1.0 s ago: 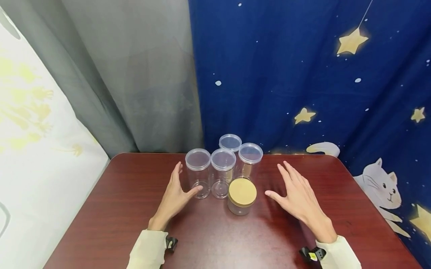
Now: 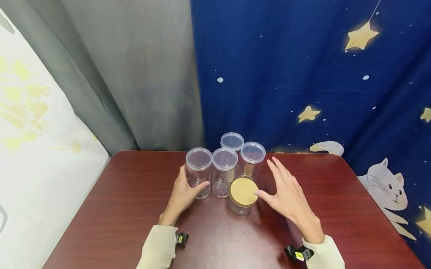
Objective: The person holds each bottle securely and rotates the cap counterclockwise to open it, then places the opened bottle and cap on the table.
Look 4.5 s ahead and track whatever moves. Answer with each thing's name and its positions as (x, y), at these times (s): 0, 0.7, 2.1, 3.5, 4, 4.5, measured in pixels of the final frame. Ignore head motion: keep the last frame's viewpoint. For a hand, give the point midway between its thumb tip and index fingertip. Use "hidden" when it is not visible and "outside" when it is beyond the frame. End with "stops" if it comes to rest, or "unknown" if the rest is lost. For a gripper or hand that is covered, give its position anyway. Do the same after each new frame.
tall clear plastic jar: (200, 177) (203, 182) (224, 195) stops
clear round plastic lid: (199, 158) (209, 165) (236, 187) (238, 190) stops
left hand: (194, 173) (199, 181) (219, 200) (221, 201) stops
right hand: (258, 176) (250, 175) (229, 190) stops

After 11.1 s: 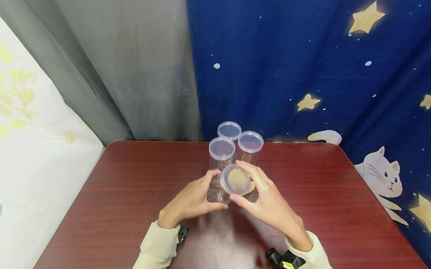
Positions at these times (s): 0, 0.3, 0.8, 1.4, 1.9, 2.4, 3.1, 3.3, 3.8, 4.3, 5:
tall clear plastic jar: (223, 187) (224, 187) (225, 186) (224, 186) (224, 186) (224, 186) (227, 188) (226, 188) (226, 188) (223, 187) (207, 180)
clear round plastic lid: (236, 179) (237, 179) (238, 179) (237, 178) (236, 179) (236, 179) (241, 181) (240, 182) (241, 182) (243, 181) (257, 173)
left hand: (220, 191) (220, 189) (220, 190) (220, 190) (220, 190) (220, 190) (223, 193) (223, 193) (223, 193) (219, 191) (202, 183)
right hand: (229, 181) (229, 181) (230, 182) (230, 181) (229, 182) (231, 178) (232, 179) (232, 181) (232, 182) (235, 180) (249, 171)

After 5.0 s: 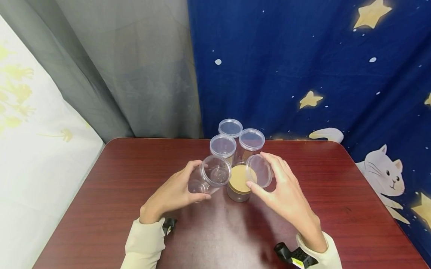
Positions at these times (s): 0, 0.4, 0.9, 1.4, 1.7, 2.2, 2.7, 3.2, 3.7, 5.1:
tall clear plastic jar: (207, 178) (195, 171) (184, 164) (173, 157) (172, 158) stops
clear round plastic lid: (259, 171) (266, 167) (272, 164) (277, 161) (278, 162) (277, 164) (277, 167) (277, 168) (277, 169) (275, 172)
left hand: (203, 181) (192, 172) (180, 163) (169, 157) (168, 157) (170, 158) (169, 159) (168, 159) (163, 154) (204, 162)
right hand: (250, 169) (257, 165) (265, 161) (270, 158) (269, 159) (268, 160) (268, 163) (268, 166) (267, 166) (269, 173)

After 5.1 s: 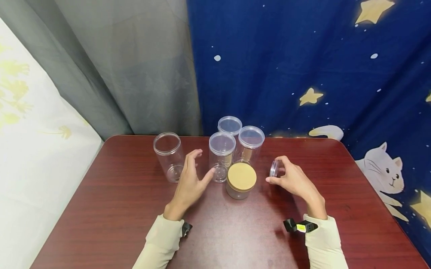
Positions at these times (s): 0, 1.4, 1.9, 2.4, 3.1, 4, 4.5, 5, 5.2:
clear round plastic lid: (275, 170) (271, 175) (273, 178) (271, 178) stops
tall clear plastic jar: (221, 162) (217, 162) (213, 163) (212, 162) (213, 163) (218, 166) (222, 169) (228, 175) (230, 177)
clear round plastic lid: (222, 143) (219, 144) (217, 143) (216, 141) (219, 143) (225, 146) (231, 150) (241, 160) (243, 162)
left hand: (203, 160) (211, 159) (209, 160) (207, 160) (210, 158) (214, 161) (218, 165) (224, 173) (225, 175)
right hand: (268, 171) (267, 173) (269, 178) (269, 180) (269, 182) (269, 178) (270, 160) (254, 161) (246, 164)

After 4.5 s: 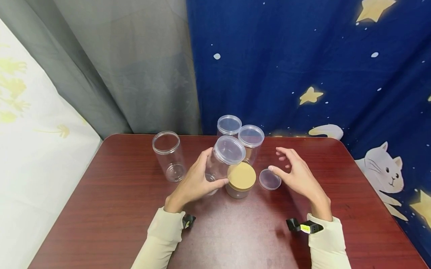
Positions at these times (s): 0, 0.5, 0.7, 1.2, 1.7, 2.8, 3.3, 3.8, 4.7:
tall clear plastic jar: (221, 168) (228, 175) (229, 176) (233, 178) (231, 179) (228, 181) (227, 185) (228, 182) (229, 181)
clear round plastic lid: (230, 149) (240, 159) (243, 161) (249, 166) (246, 170) (243, 174) stops
left hand: (217, 165) (224, 173) (225, 174) (230, 180) (227, 181) (224, 184) (225, 188) (224, 185) (225, 184)
right hand: (269, 159) (253, 160) (245, 164) (241, 165) (238, 169) (235, 174) (235, 180) (237, 174) (234, 173)

